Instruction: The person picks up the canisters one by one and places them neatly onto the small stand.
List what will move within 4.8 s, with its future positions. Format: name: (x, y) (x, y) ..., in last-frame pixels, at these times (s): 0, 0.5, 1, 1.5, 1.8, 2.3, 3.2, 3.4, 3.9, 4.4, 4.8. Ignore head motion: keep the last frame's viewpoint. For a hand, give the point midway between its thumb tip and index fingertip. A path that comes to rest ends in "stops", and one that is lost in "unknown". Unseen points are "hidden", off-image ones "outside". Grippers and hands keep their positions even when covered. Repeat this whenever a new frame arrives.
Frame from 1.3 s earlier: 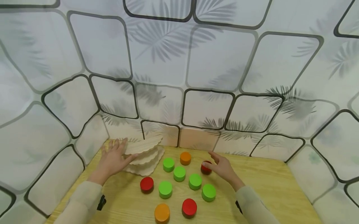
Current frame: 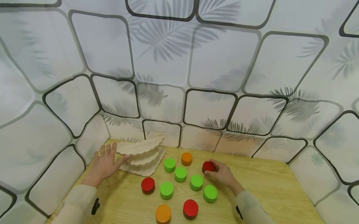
red round canister: (208, 167) (208, 168) (205, 165) (193, 157) (184, 152) (166, 145) (148, 140) (144, 140) (135, 140) (127, 141) (125, 140)
right hand: (207, 165) (207, 166) (204, 163) (191, 156) (182, 151) (164, 144) (147, 139) (142, 140) (133, 139) (126, 140) (124, 140)

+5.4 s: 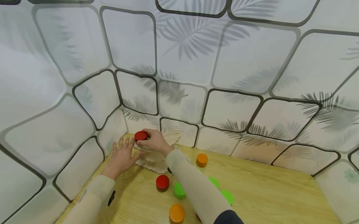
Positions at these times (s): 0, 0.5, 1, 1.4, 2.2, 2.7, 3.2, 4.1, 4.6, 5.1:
right hand: (139, 136) (143, 134) (174, 134) (191, 141) (204, 150) (203, 156) (203, 157) (202, 159) (202, 159) (198, 154)

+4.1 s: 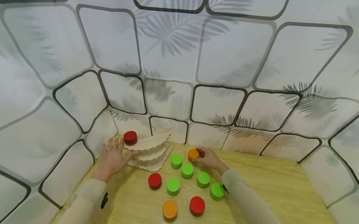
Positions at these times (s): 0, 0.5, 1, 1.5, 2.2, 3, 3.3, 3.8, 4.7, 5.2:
orange round canister: (194, 155) (193, 155) (191, 149) (182, 142) (169, 139) (157, 139) (152, 140) (147, 140) (144, 140) (144, 140)
right hand: (194, 154) (194, 154) (189, 150) (181, 142) (168, 140) (156, 140) (151, 141) (147, 140) (144, 141) (143, 140)

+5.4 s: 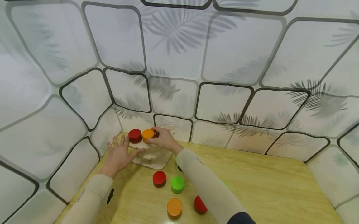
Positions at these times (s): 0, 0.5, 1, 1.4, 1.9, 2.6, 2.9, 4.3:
right hand: (147, 137) (148, 135) (160, 134) (173, 140) (185, 149) (203, 161) (207, 167) (207, 174)

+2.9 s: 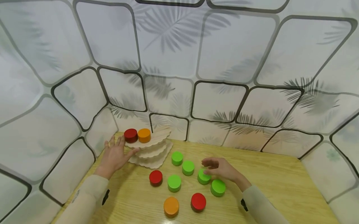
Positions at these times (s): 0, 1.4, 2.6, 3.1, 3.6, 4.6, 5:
green round canister: (204, 177) (204, 176) (204, 176) (204, 174) (203, 167) (184, 143) (174, 139)
right hand: (203, 166) (204, 173) (203, 173) (203, 173) (201, 165) (182, 143) (172, 139)

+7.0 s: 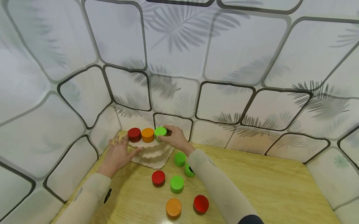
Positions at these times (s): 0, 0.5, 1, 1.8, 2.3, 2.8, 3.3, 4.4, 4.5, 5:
green round canister: (189, 170) (189, 170) (189, 170) (189, 170) (189, 170) (191, 169) (191, 169) (192, 168) (193, 167) (194, 163)
right hand: (159, 132) (160, 132) (169, 132) (191, 152) (193, 163) (192, 166) (191, 168) (191, 168) (192, 167) (194, 161)

